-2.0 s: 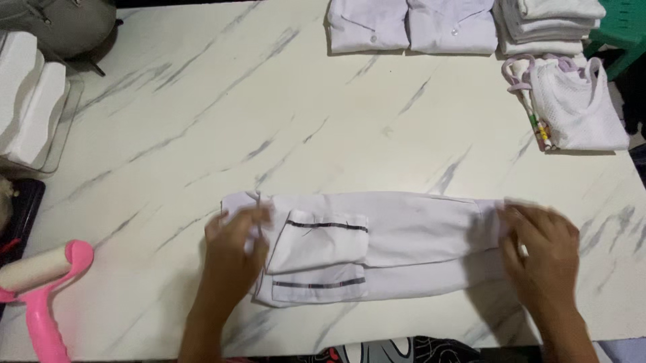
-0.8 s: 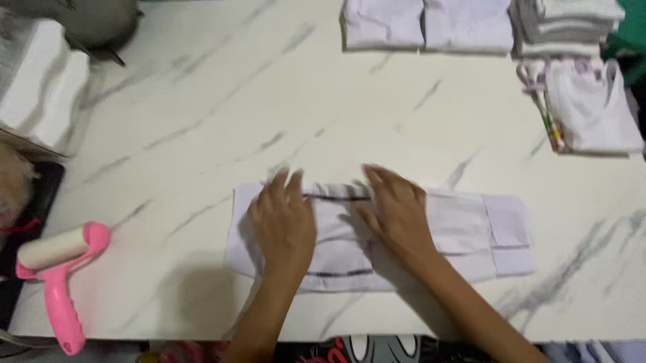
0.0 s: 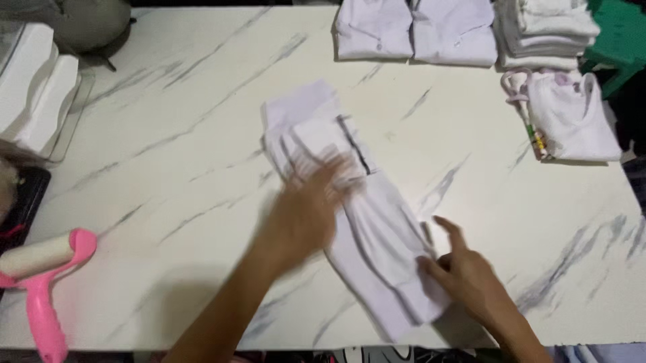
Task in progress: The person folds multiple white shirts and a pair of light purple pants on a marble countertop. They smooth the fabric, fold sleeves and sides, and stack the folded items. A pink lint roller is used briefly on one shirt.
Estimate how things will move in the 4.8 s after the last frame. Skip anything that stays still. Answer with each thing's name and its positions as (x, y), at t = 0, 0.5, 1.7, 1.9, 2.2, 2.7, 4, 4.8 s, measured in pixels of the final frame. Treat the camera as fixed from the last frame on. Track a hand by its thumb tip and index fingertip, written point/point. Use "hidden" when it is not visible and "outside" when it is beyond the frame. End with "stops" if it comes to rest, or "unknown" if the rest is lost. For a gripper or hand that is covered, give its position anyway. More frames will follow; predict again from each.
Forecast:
white shirt with dark sleeve stripes: (355, 207) (344, 197) (337, 175) (334, 169) (339, 156) (345, 155) (384, 190) (401, 204)
left hand: (324, 203)/(350, 177) (333, 276)/(346, 264) (308, 219)/(326, 182) (294, 216)/(312, 201) (292, 171)/(303, 170) (318, 136)/(300, 126) (336, 212)/(356, 205) (407, 246)/(385, 176)
right hand: (425, 256)/(438, 225) (406, 260)/(389, 253) (378, 189)/(359, 173) (385, 200)/(367, 192) (389, 156)/(377, 160) (375, 136)/(396, 112) (408, 177)/(441, 142) (420, 184)/(415, 162)

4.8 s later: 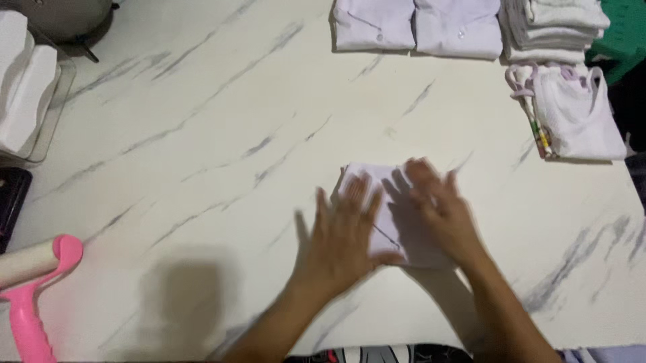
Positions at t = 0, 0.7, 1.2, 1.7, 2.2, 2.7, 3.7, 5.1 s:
white shirt with dark sleeve stripes: (396, 215) (365, 251) (368, 257) (377, 260) (374, 254) (369, 252) (365, 245) (395, 19)
pink lint roller: (23, 292) (11, 312) (356, 171) (362, 208) (353, 211) (405, 212) (54, 292) (45, 274)
left hand: (404, 259)/(378, 187) (39, 327)/outside (368, 284)/(347, 236) (363, 308)/(358, 267) (360, 305)/(356, 267) (362, 305)/(359, 267) (49, 301)/(73, 297) (318, 146)/(352, 143)
right hand: (414, 193)/(407, 170) (420, 197)/(417, 181) (361, 200)/(355, 185) (350, 197)/(380, 195) (343, 196)/(370, 193) (392, 203)/(417, 204) (365, 309)/(343, 260) (408, 28)/outside

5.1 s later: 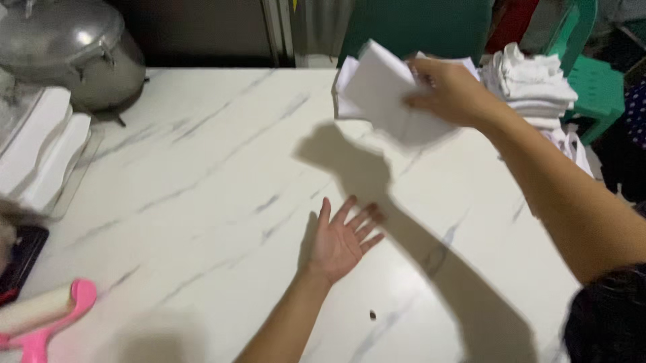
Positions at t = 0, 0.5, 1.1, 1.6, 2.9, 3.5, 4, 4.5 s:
white shirt with dark sleeve stripes: (396, 96) (368, 83) stops
light purple shirt with plaid ties: hidden hidden hidden outside outside outside (388, 196) (326, 202)
left hand: (326, 200)/(356, 197) (323, 197)/(356, 199) (329, 200)/(359, 200) (365, 229)/(376, 217) outside outside (185, 216)/(185, 160) (117, 106)/(118, 67)
right hand: (407, 104)/(403, 72) (370, 106)/(363, 95) (367, 122)/(358, 106) (453, 227)/(451, 202) outside (612, 346)/(613, 292) unknown

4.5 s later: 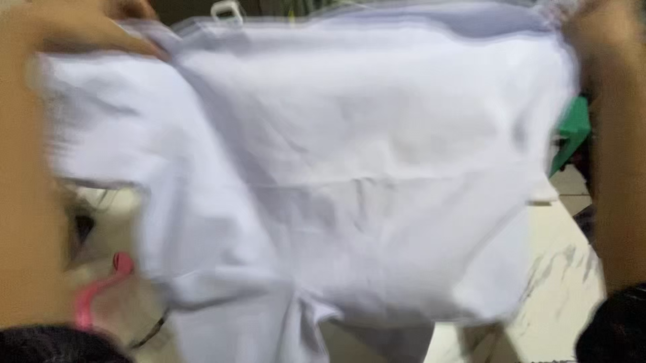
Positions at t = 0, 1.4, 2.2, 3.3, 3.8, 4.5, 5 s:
light purple shirt with plaid ties: (328, 171) (309, 131) (325, 180) (336, 178) (339, 176) (344, 178) (343, 202)
left hand: (169, 93)/(169, 65) (133, 117)/(120, 98) (245, 323)/(248, 302) (233, 211)/(212, 191) (211, 215)/(209, 219) (215, 222)/(202, 231) (215, 258)/(204, 265)

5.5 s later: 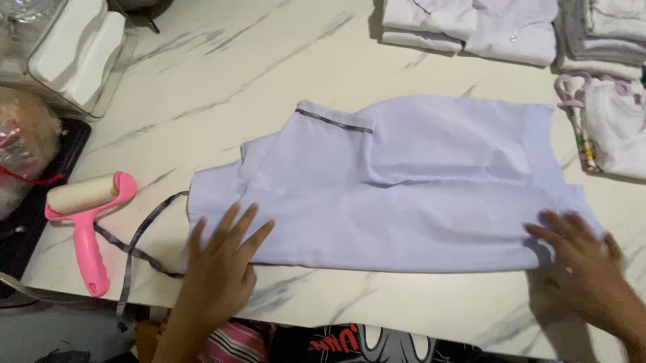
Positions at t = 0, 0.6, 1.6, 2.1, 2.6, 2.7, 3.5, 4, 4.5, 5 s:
light purple shirt with plaid ties: (389, 194) (382, 184) (359, 200) (359, 201) (356, 196) (355, 196) (351, 190) (343, 185) (350, 183) (351, 187)
left hand: (245, 264)/(267, 215) (152, 146)/(183, 125) (208, 241)/(194, 229) (191, 218)/(170, 213) (526, 156)/(534, 155) (541, 172)/(553, 172) (535, 172)/(540, 171) (531, 171)/(532, 169) (537, 171)/(533, 156) (540, 174)/(533, 155)
right hand: (542, 267)/(538, 219) (620, 178)/(620, 144) (522, 271)/(521, 259) (565, 207)/(569, 207) (543, 202)/(540, 195) (535, 217)/(531, 206) (545, 179)/(551, 175) (538, 181)/(544, 179) (534, 180)/(538, 172) (532, 187)/(541, 181)

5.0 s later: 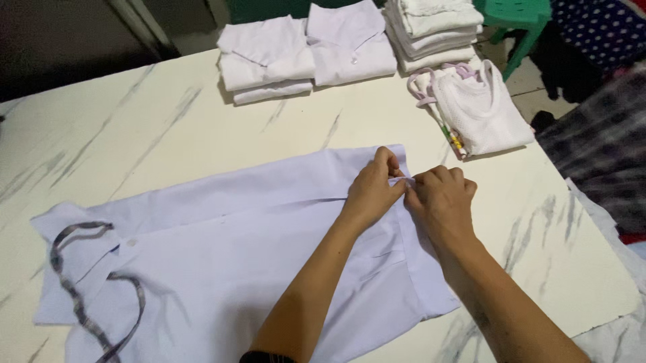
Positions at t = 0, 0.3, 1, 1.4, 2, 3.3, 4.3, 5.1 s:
light purple shirt with plaid ties: (242, 264) (240, 263) (245, 262) (246, 261) (245, 262) (265, 253) (246, 283) (252, 268)
left hand: (406, 182)/(393, 166) (405, 183)/(391, 163) (402, 179)/(391, 163) (402, 180)/(388, 163) (409, 191)/(392, 162) (67, 249)/(45, 240) (153, 199)/(163, 182) outside
right hand: (409, 191)/(414, 182) (408, 193)/(412, 183) (413, 190)/(414, 185) (414, 193)/(415, 192) (416, 184)/(415, 183) (397, 175)/(394, 141) (215, 218)/(212, 202) (310, 234)/(301, 211)

